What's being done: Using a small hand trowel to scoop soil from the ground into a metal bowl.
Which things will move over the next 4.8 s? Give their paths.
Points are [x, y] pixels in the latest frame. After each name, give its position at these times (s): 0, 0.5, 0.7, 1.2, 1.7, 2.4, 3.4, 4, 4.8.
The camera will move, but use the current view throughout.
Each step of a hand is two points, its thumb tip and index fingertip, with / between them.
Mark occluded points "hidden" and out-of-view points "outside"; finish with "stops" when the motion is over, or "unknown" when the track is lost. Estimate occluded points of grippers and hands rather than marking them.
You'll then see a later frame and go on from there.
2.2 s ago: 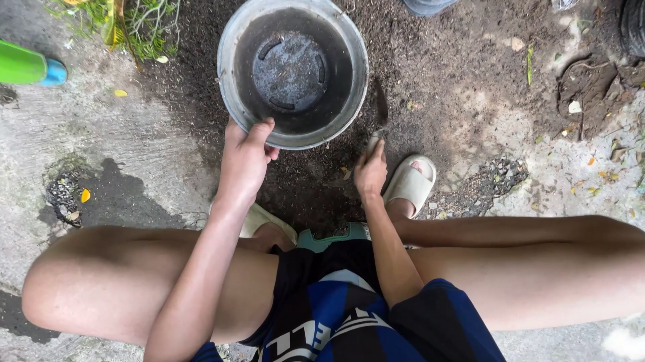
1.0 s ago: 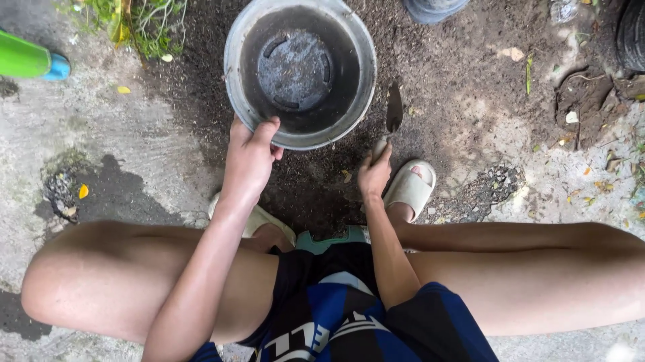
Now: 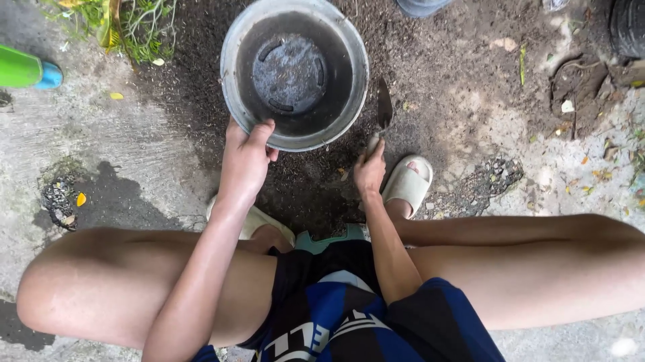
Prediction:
gray round bowl-like pot: [293, 74] [296, 74] [295, 73] [293, 74] [297, 74] [295, 75] [231, 41] [211, 35] [180, 29]
small hand trowel: [383, 123] [387, 122] [386, 123] [389, 124] [387, 124] [384, 125] [381, 83] [375, 102] [309, 107]
left hand: [266, 123]/[268, 109] [267, 121]/[271, 111] [268, 122]/[273, 112] [266, 123]/[270, 114] [269, 123]/[273, 114] [268, 122]/[272, 113] [214, 107]/[219, 90] [197, 107]/[199, 84] [174, 105]/[177, 83]
right hand: [364, 157]/[383, 139] [370, 155]/[386, 137] [367, 155]/[383, 138] [369, 154]/[386, 140] [369, 154]/[385, 137] [365, 153]/[381, 139] [371, 118]/[375, 102] [374, 141]/[383, 123] [313, 131]/[312, 121]

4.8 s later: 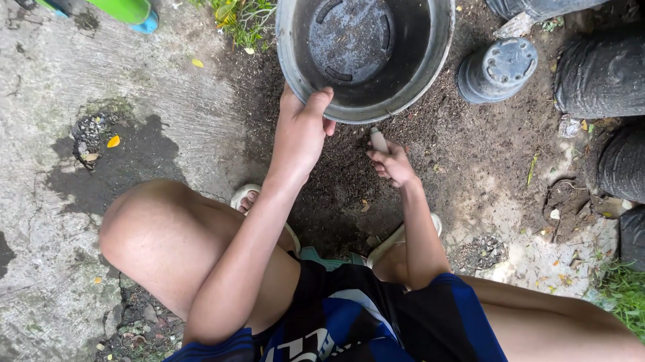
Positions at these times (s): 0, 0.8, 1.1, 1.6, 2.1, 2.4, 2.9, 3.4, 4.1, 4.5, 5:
gray round bowl-like pot: [363, 38] [379, 45] [377, 41] [398, 49] [385, 40] [377, 39] [373, 41] [377, 45] [416, 108] [420, 122] [412, 112]
small hand trowel: [375, 133] [441, 122] [402, 142] [378, 137] [352, 131] [359, 133] [399, 137] [362, 135] [427, 185] [429, 185] [434, 188]
left hand: [325, 92]/[326, 75] [334, 100]/[332, 79] [333, 97]/[328, 73] [348, 103]/[344, 77] [339, 99]/[332, 72] [332, 97]/[328, 72] [327, 100]/[318, 73] [331, 102]/[318, 76] [367, 146]/[371, 134] [382, 154]/[383, 150] [376, 146]/[378, 141]
right hand: [371, 154]/[371, 145] [437, 152]/[444, 130] [400, 168]/[403, 150] [359, 135]/[361, 127] [350, 149]/[350, 139] [358, 155]/[352, 143] [391, 168]/[405, 145] [362, 157]/[366, 145] [414, 204]/[415, 200] [407, 207]/[425, 198] [411, 212]/[429, 201]

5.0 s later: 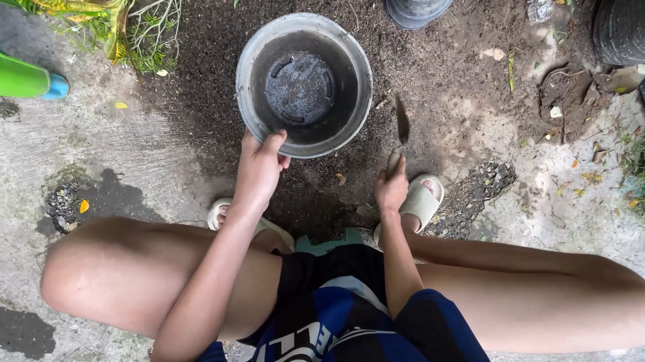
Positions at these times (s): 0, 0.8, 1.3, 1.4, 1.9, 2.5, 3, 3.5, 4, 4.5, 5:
small hand trowel: [400, 141] [395, 134] [388, 140] [392, 138] [386, 141] [379, 147] stops
right hand: [384, 174]/[400, 156] [379, 167]/[395, 146] [374, 172]/[389, 152] [375, 171]/[391, 151] [370, 172]/[388, 156] [365, 178]/[381, 163] stops

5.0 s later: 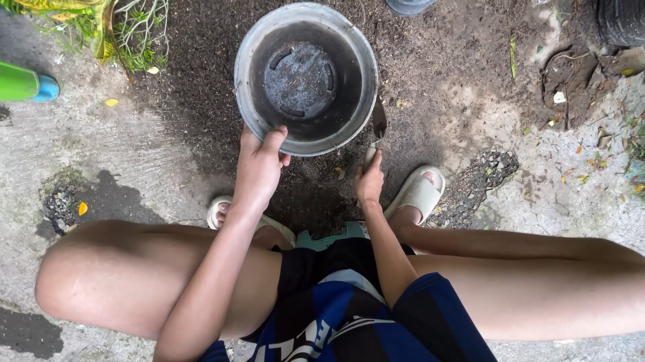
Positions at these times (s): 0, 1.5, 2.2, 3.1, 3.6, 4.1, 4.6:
small hand trowel: [378, 135] [380, 132] [362, 144] [384, 132] [373, 137] [382, 131] [385, 131]
right hand: [361, 168]/[378, 151] [362, 166]/[378, 146] [347, 174]/[366, 156] [365, 165]/[382, 145] [360, 168]/[376, 150] [363, 162]/[380, 146] [364, 165]/[382, 146]

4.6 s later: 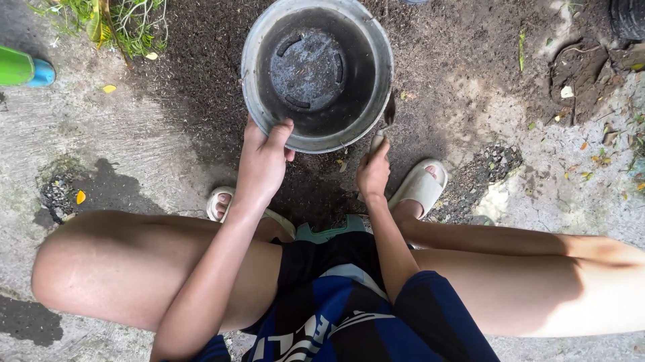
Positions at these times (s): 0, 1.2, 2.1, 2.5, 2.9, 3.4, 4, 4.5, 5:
small hand trowel: [387, 123] [379, 131] [381, 134] [394, 118] [386, 131] [383, 130] [383, 125] [382, 124] [370, 135]
right hand: [365, 157]/[383, 139] [364, 163]/[379, 149] [361, 168]/[377, 151] [373, 155]/[391, 139] [370, 164]/[386, 147] [367, 163]/[382, 146] [364, 158]/[377, 144] [362, 158]/[377, 143] [358, 161]/[370, 148]

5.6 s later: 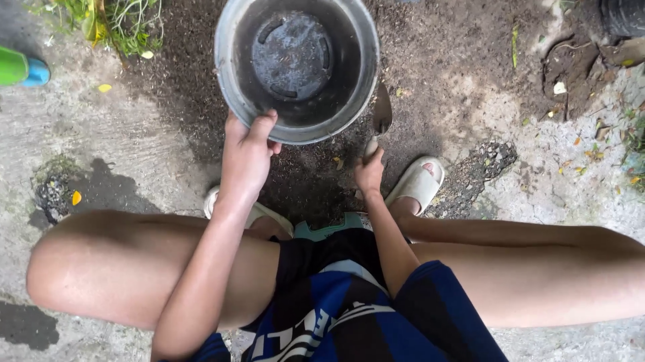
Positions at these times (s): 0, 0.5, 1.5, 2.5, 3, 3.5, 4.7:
gray round bowl-like pot: [296, 60] [247, 29] [211, 17] [197, 22] [201, 20] [192, 17] [176, 4]
small hand trowel: [379, 128] [341, 112] [331, 101] [331, 117] [342, 66] [314, 115] hidden
left hand: [268, 114]/[272, 101] [231, 93]/[233, 79] [202, 85]/[207, 72] [192, 87]/[195, 88] [195, 83]/[199, 78] [186, 77]/[188, 75] [175, 69]/[175, 59]
right hand: [361, 159]/[374, 148] [336, 144]/[338, 131] [324, 145]/[337, 116] [331, 139]/[328, 121] [340, 89]/[349, 47] [312, 139]/[319, 121] [327, 54]/[329, 54]

